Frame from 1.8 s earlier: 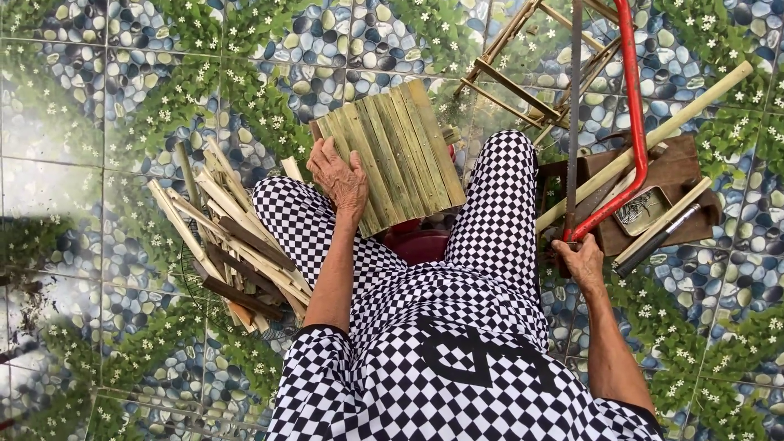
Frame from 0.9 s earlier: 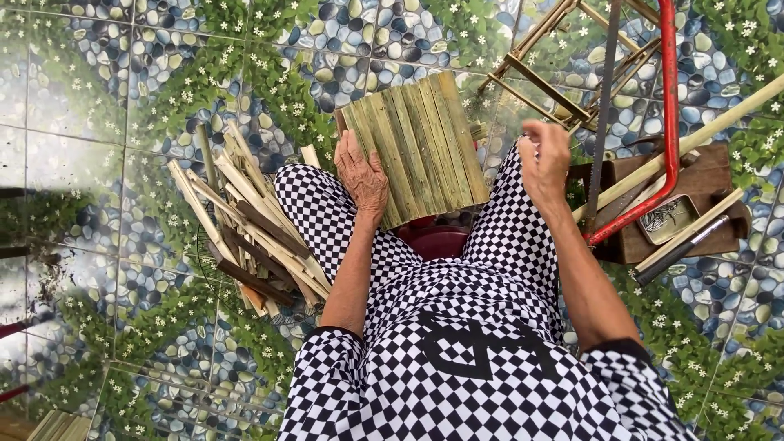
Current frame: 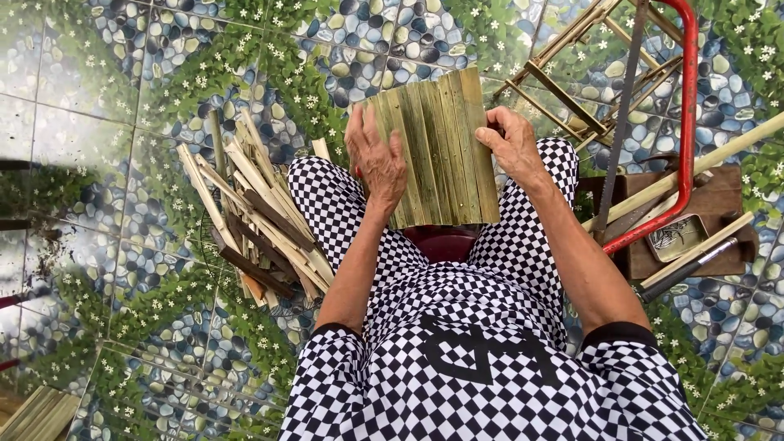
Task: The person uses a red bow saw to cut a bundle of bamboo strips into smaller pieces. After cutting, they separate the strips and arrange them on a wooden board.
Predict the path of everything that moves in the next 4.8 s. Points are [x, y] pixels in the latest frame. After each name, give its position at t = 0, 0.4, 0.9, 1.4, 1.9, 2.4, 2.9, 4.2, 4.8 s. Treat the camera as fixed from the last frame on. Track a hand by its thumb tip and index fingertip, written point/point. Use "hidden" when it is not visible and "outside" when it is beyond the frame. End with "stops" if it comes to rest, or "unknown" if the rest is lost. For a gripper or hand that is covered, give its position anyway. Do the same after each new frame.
bamboo slat panel: [431, 149] [427, 165] [429, 180] [430, 193] [432, 207] [441, 206] [434, 212] stops
left hand: [392, 129]/[369, 104] [450, 91]/[452, 90] [452, 117]/[454, 113] [470, 155]/[470, 142] [449, 188]/[456, 173] [456, 175]/[459, 162] [454, 193]/[457, 180] [457, 199]/[461, 184] [455, 200]/[463, 187]
right hand: [479, 130]/[481, 126] [475, 136]/[472, 135] [473, 119]/[474, 128] [460, 119]/[464, 127] [535, 70]/[530, 71] [471, 165]/[470, 161] [485, 130]/[481, 146] [470, 195]/[472, 194] [464, 187]/[466, 200]

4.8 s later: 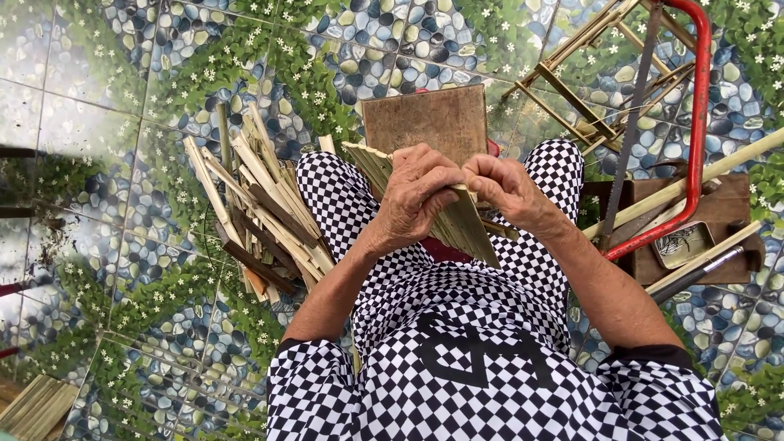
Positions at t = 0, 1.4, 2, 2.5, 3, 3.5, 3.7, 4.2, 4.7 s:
bamboo slat panel: [441, 211] [430, 225] [417, 172] [431, 144] stops
left hand: [461, 195]/[469, 182] [451, 230]/[454, 218] [409, 116]/[411, 110] [442, 59]/[447, 62] [490, 138]/[484, 103] [467, 184]/[461, 149] [466, 187]/[463, 152] [466, 192]/[461, 156] [479, 237]/[482, 204]
right hand: [469, 183]/[471, 196] [455, 213]/[465, 224] [526, 173]/[501, 171] [488, 180]/[482, 172] [487, 183]/[485, 176] [487, 183]/[484, 177] [490, 189]/[494, 176] [493, 192]/[496, 178] [506, 184]/[500, 178]

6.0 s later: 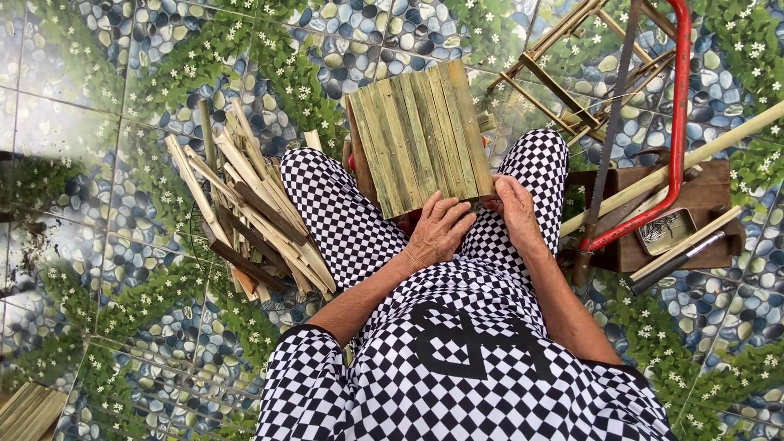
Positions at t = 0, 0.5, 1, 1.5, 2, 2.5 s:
left hand: [464, 227]/[475, 214] [461, 150]/[451, 112] [478, 136]/[465, 93] [474, 131]/[462, 93] stops
right hand: [501, 179]/[489, 177] [605, 194]/[605, 185] [612, 234]/[634, 242] [590, 231]/[598, 246] [603, 232]/[600, 245] [603, 227]/[591, 222]

